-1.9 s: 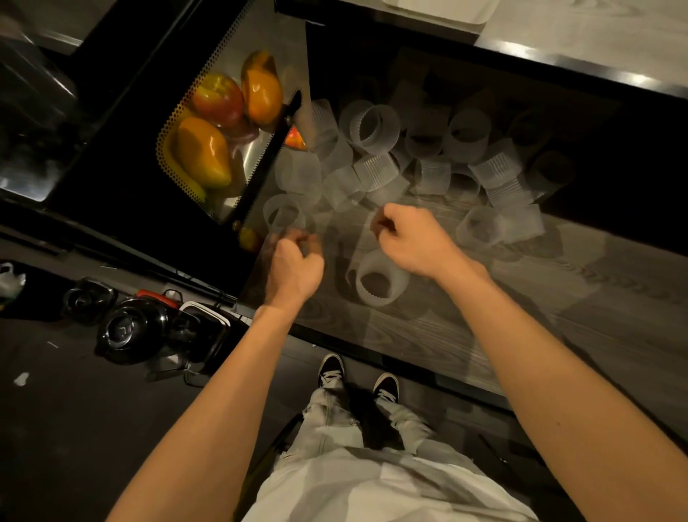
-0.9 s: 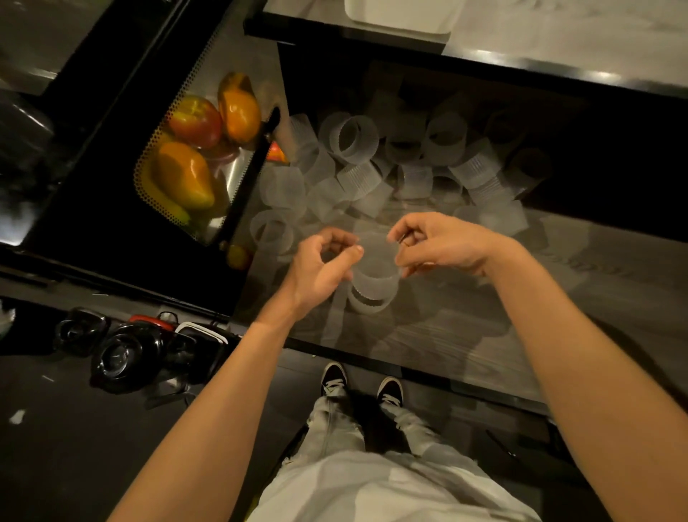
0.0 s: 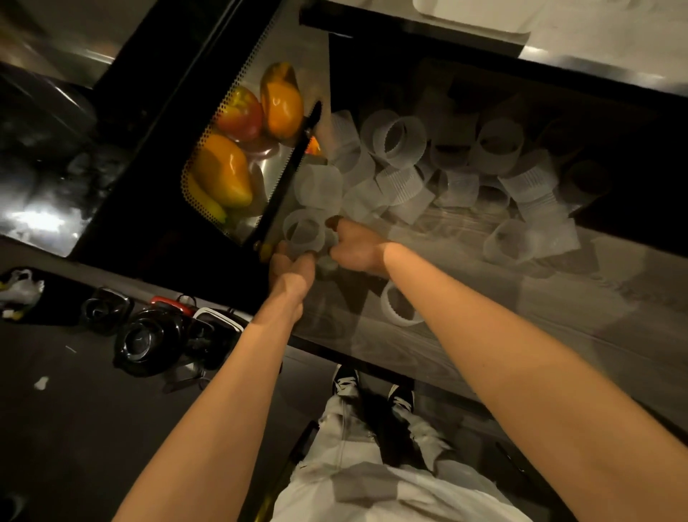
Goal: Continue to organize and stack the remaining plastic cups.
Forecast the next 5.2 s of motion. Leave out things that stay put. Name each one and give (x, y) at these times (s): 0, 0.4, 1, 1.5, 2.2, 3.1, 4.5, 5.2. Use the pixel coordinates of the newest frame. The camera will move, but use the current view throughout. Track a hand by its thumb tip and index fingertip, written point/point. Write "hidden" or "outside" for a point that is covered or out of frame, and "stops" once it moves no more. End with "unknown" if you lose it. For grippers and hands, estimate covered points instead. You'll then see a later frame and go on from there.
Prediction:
translucent ribbed plastic cup: (305, 230) (311, 227) (417, 275) (420, 285) hidden hidden hidden hidden
translucent ribbed plastic cup: (318, 186) (318, 186) (318, 186) (318, 186) (318, 186) (315, 192) (319, 207) (319, 207)
translucent ribbed plastic cup: (362, 200) (362, 200) (362, 200) (362, 200) (362, 200) (362, 200) (362, 200) (382, 215)
left hand: (317, 247)/(305, 241) (307, 248)/(296, 240) (395, 257)/(391, 269) (403, 266)/(391, 279) (355, 229)/(352, 235) (314, 208)/(302, 209) (365, 238)/(363, 240) (370, 224)/(354, 219)
right hand: (322, 250)/(322, 231) (333, 234)/(328, 220) (434, 244)/(438, 265) (436, 261)/(434, 279) (422, 222)/(414, 226) (348, 205)/(331, 169) (422, 228)/(420, 230) (395, 208)/(396, 195)

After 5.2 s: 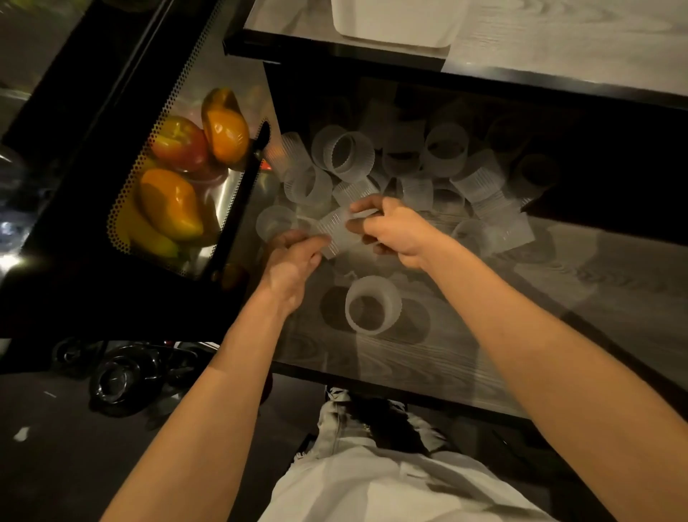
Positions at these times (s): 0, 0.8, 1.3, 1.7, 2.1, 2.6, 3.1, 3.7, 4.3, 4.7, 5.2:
translucent ribbed plastic cup: (340, 230) (376, 295) hidden hidden hidden hidden hidden hidden hidden hidden hidden
translucent ribbed plastic cup: (473, 237) (473, 237) (473, 237) (473, 237) (474, 246) (421, 273) (378, 296) hidden hidden hidden hidden
translucent ribbed plastic cup: (349, 155) (349, 155) (349, 155) (349, 155) (349, 155) (349, 155) (349, 155) (349, 155) (355, 143) (377, 267) (376, 299)
left hand: (328, 242)/(314, 236) (367, 326)/(361, 261) (422, 264)/(400, 224) (447, 256)/(437, 227) (474, 258)/(457, 233) (397, 257)/(403, 244) (359, 293)/(359, 270) (334, 194)/(321, 180) (340, 156)/(331, 141) (353, 254)/(353, 239) (354, 277)/(350, 264)
right hand: (349, 224)/(350, 210) (397, 323)/(394, 277) (447, 273)/(455, 251) (476, 269)/(486, 252) (473, 270)/(486, 251) (431, 302)/(432, 249) (387, 331)/(383, 271) (388, 204)/(389, 163) (371, 139)/(378, 129) (395, 256)/(397, 242) (391, 279)/(408, 275)

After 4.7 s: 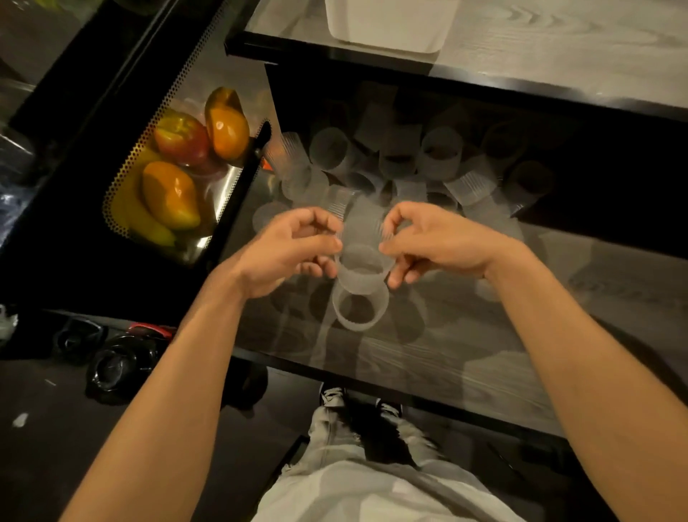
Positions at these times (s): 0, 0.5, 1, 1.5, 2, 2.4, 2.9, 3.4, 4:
translucent ribbed plastic cup: (362, 262) (362, 295) hidden hidden hidden hidden hidden hidden hidden
translucent ribbed plastic cup: (365, 215) (365, 215) (361, 228) (363, 221) (367, 283) hidden hidden hidden hidden
translucent ribbed plastic cup: (340, 202) (340, 202) (340, 202) (340, 202) (340, 202) (340, 202) (341, 205) (346, 205) (364, 288)
left hand: (339, 247)/(340, 233) (340, 271)/(339, 259) (348, 244)/(352, 249) (343, 231)/(338, 211) (340, 305)/(342, 267) (317, 270)/(323, 245) (325, 205)/(301, 211) (330, 203)/(326, 195) (340, 267)/(346, 261)
right hand: (379, 250)/(383, 238) (376, 273)/(394, 272) (363, 235)/(368, 206) (384, 245)/(376, 202) (391, 312)/(388, 266) (409, 288)/(391, 248) (331, 214)/(350, 189) (370, 195)/(357, 190) (380, 279)/(387, 275)

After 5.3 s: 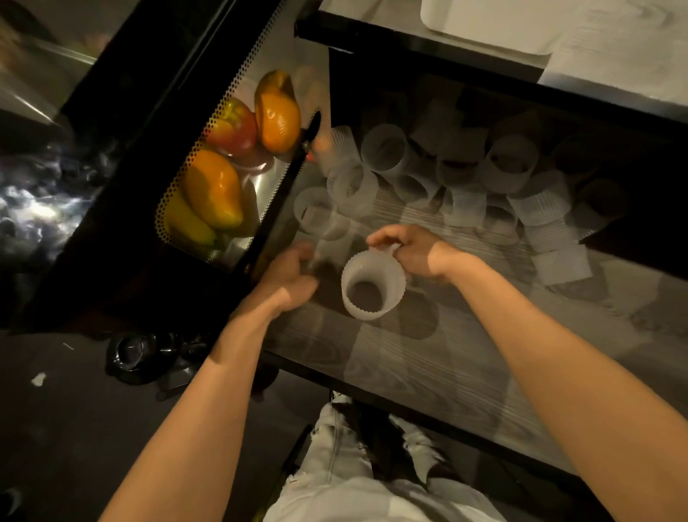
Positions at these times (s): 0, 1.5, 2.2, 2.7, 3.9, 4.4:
translucent ribbed plastic cup: (319, 212) (378, 275) hidden hidden hidden hidden
translucent ribbed plastic cup: (353, 187) (353, 187) (353, 187) (358, 193) (387, 207) (381, 266)
left hand: (319, 275)/(325, 250) (360, 284)/(343, 264) (357, 207)/(341, 196) (353, 215)/(340, 199) (361, 206)/(355, 186) (362, 295)/(356, 243)
right hand: (387, 257)/(367, 243) (399, 301)/(411, 277) (363, 212)/(366, 187) (370, 216)/(376, 192) (402, 220)/(409, 185) (401, 304)/(404, 247)

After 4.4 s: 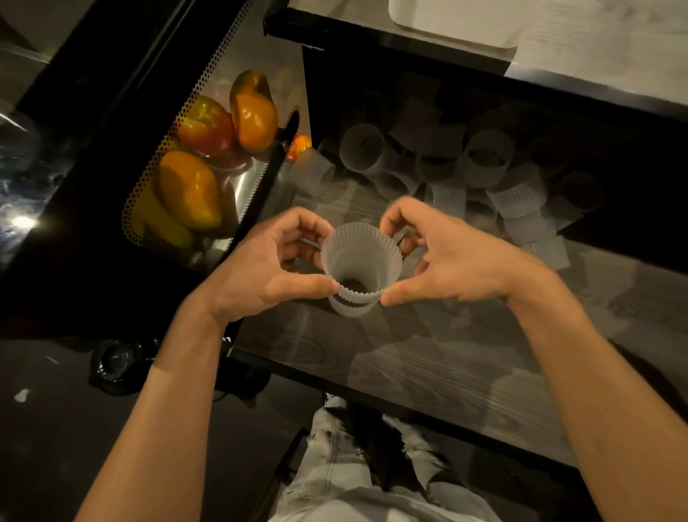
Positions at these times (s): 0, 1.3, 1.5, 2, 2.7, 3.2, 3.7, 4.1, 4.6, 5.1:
translucent ribbed plastic cup: (311, 171) (314, 168) (323, 173) (350, 173) (361, 286) hidden hidden hidden hidden hidden
translucent ribbed plastic cup: (364, 149) (364, 149) (368, 145) (377, 130) (356, 245) hidden hidden hidden hidden hidden
translucent ribbed plastic cup: (547, 253) (547, 253) (547, 253) (547, 253) (547, 253) (547, 253) (549, 252) (542, 254) (541, 266) (588, 252)
translucent ribbed plastic cup: (517, 192) (517, 192) (517, 192) (517, 192) (517, 192) (517, 192) (517, 192) (517, 192) (518, 194) (527, 221)
left hand: (341, 290)/(335, 239) (326, 165)/(300, 190) (334, 175)/(307, 191) (369, 194)/(340, 144) (355, 300)/(344, 231) (406, 264)/(373, 190) (521, 244)/(481, 217) (555, 206)/(490, 218) (547, 205)/(493, 217) (508, 244)/(495, 239)
right hand: (381, 299)/(382, 241) (362, 173)/(379, 146) (363, 160)/(387, 157) (383, 156)/(396, 113) (374, 296)/(368, 221) (415, 289)/(410, 218) (545, 253)/(568, 245) (537, 262)/(577, 242) (545, 268)/(564, 247) (599, 255)/(608, 238)

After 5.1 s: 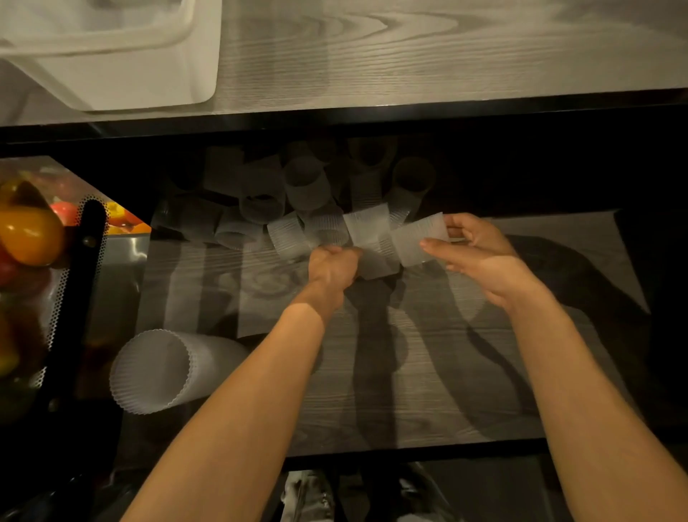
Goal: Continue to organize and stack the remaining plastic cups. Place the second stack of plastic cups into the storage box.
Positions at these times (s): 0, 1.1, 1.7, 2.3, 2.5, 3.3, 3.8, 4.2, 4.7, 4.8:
translucent ribbed plastic cup: (420, 239) (367, 281) (367, 281) (367, 281) (366, 289) (332, 269) (117, 388) hidden hidden hidden
translucent ribbed plastic cup: (368, 225) (363, 229) (363, 233) (364, 267) (365, 271) (331, 247) (110, 336) (142, 347) hidden hidden
left hand: (360, 252)/(349, 252) (333, 291)/(332, 271) (354, 238)/(334, 220) (364, 303)/(346, 257) (365, 300)/(347, 259) (332, 281)/(302, 231) (74, 382)/(39, 305) (131, 413)/(97, 345) (169, 434)/(138, 338) (191, 426)/(157, 345)
right hand: (420, 244)/(430, 222) (402, 299)/(394, 248) (378, 235)/(391, 214) (379, 304)/(393, 249) (376, 307)/(382, 262) (340, 289)/(344, 239) (102, 401)/(133, 318) (173, 403)/(169, 332) (213, 410)/(183, 318) (220, 404)/(187, 326)

